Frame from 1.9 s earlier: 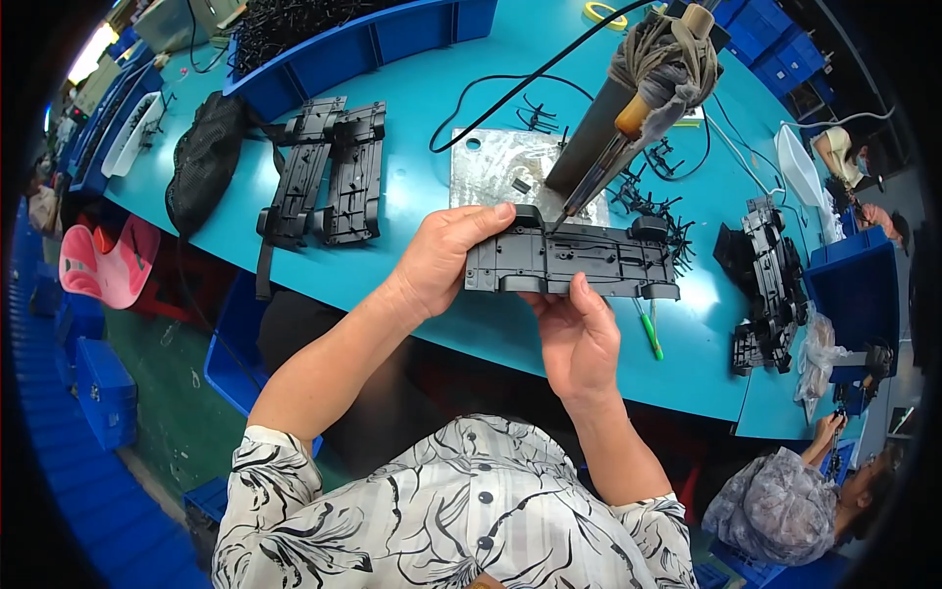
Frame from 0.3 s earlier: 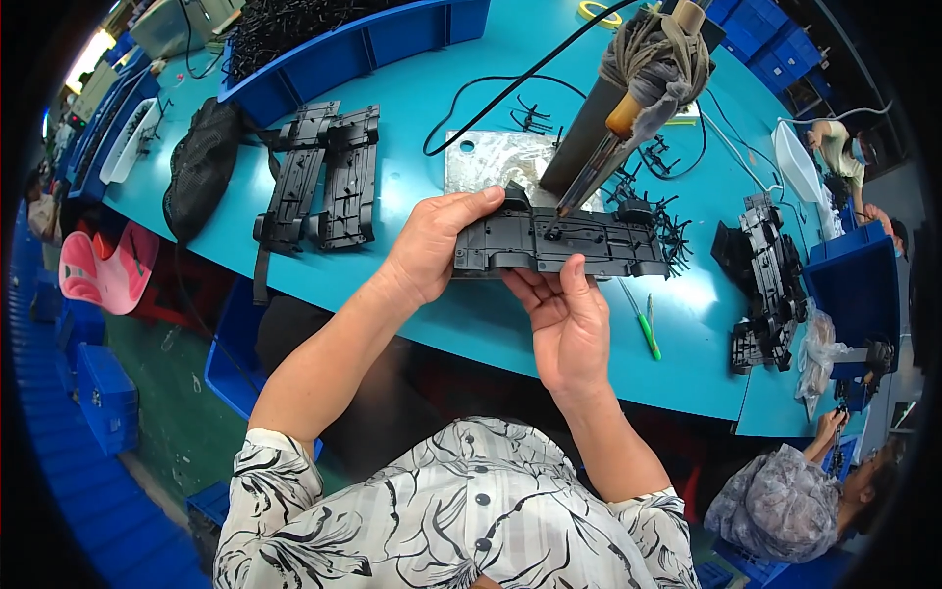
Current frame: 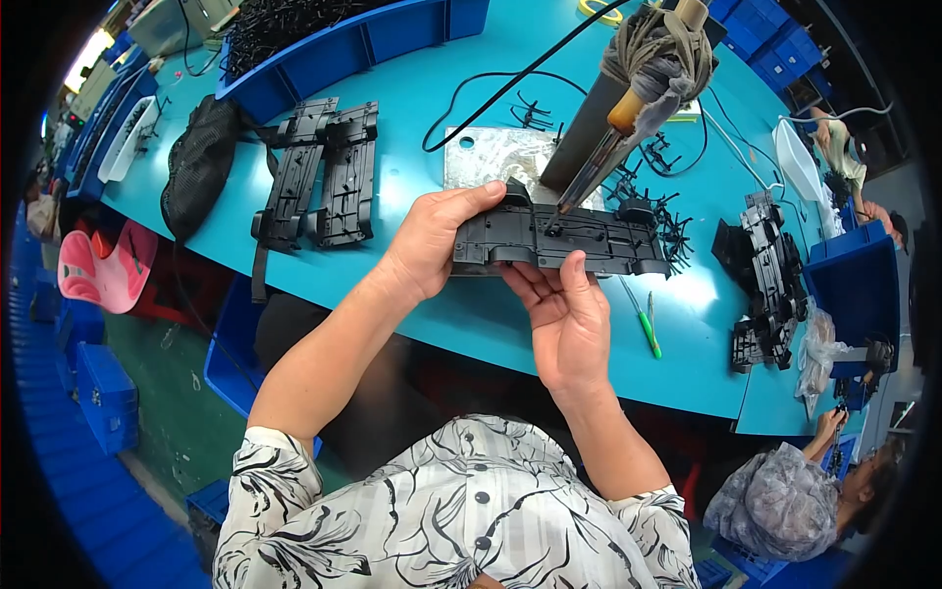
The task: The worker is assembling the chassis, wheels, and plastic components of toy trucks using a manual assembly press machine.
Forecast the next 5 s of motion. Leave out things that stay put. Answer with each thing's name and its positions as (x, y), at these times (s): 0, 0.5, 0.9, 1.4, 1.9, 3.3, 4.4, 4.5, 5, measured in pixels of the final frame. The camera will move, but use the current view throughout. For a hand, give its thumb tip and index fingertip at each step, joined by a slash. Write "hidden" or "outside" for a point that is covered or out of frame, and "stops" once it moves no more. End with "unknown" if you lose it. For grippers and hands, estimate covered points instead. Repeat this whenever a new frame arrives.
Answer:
right hand: (588, 252)/(544, 243) (587, 250)/(544, 243) (586, 250)/(543, 246) (585, 254)/(543, 253) (586, 253)/(540, 257) (589, 236)/(542, 238) stops

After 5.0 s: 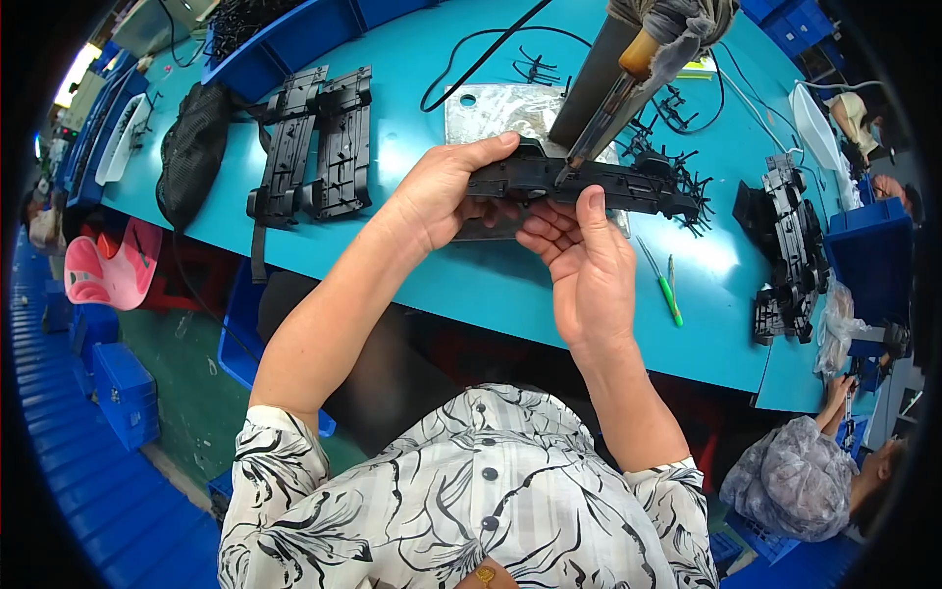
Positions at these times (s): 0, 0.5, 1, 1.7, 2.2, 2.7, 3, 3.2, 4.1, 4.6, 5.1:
black plastic toy truck chassis: (580, 181) (580, 180) (576, 222) (585, 344) (562, 366) (558, 389) (552, 391) (550, 394) (565, 343) (584, 347) (604, 356)
left hand: (514, 134)/(519, 161) (513, 131)/(519, 161) (513, 167)/(519, 187) (539, 238)/(556, 242) (566, 332)/(573, 300) (555, 344)/(561, 322) (548, 329)/(550, 324) (545, 331)/(546, 327) (572, 336)/(568, 307) (597, 408)/(585, 309) (560, 429)/(596, 359)
right hand: (603, 189)/(555, 198) (601, 187)/(554, 196) (581, 238)/(555, 242) (616, 316)/(616, 293) (621, 315)/(612, 307) (604, 334)/(603, 338) (596, 339)/(594, 343) (591, 341)/(593, 345) (556, 360)/(589, 316) (549, 364)/(604, 317) (617, 337)/(639, 293)

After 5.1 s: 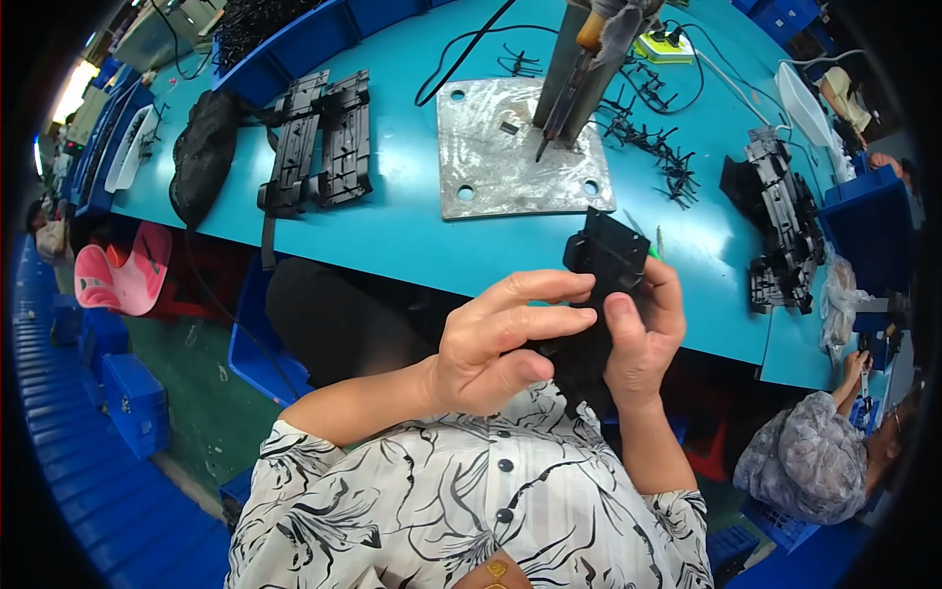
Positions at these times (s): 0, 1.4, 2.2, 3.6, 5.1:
black plastic toy truck chassis: (592, 312) (535, 288) (506, 266) (494, 263) (491, 267)
left hand: (548, 375)/(582, 311) (521, 182)/(539, 196) (513, 150)/(533, 170) (505, 138)/(528, 165) (481, 154)/(501, 170)
right hand: (606, 298)/(625, 256) (605, 232)/(588, 222) (595, 208)/(579, 205) (594, 194)/(578, 203) (570, 193)/(553, 196)

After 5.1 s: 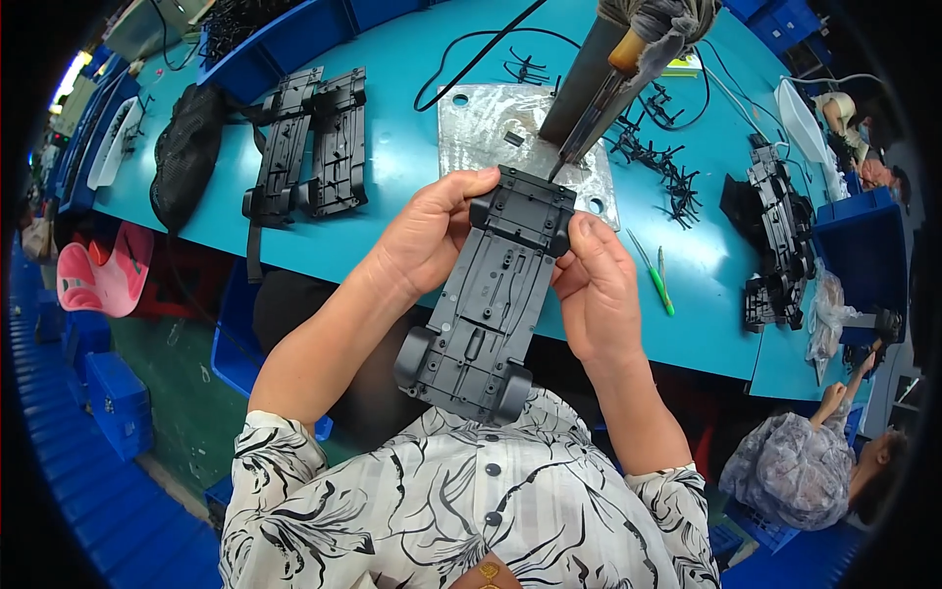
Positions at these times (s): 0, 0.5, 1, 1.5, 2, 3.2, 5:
left hand: (490, 169)/(508, 186) (482, 156)/(501, 174) (480, 146)/(499, 166) (480, 152)/(496, 169) (479, 150)/(495, 167) (482, 155)/(496, 170) (503, 222)/(500, 226)
right hand: (582, 217)/(563, 218) (587, 200)/(558, 208) (587, 198)/(558, 206) (588, 196)/(558, 202) (585, 193)/(559, 204) (586, 192)/(563, 203) (571, 251)/(558, 235)

